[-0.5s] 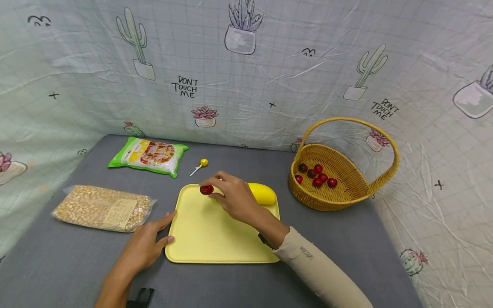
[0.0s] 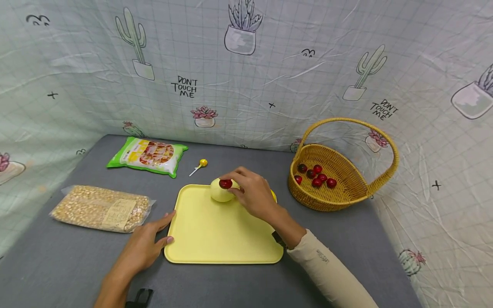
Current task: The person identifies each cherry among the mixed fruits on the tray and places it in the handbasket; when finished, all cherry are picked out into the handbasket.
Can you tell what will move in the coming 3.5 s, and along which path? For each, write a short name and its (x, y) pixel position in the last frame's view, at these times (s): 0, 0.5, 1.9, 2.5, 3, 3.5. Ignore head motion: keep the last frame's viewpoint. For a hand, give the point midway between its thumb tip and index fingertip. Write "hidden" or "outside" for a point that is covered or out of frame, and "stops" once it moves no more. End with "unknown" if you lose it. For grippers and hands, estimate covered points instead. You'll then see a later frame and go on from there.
dark red cherry: (226, 183) (246, 180) (296, 166) (316, 161) (325, 159) (331, 162)
right hand: (222, 186) (242, 182) (294, 168) (313, 162) (322, 159) (328, 161)

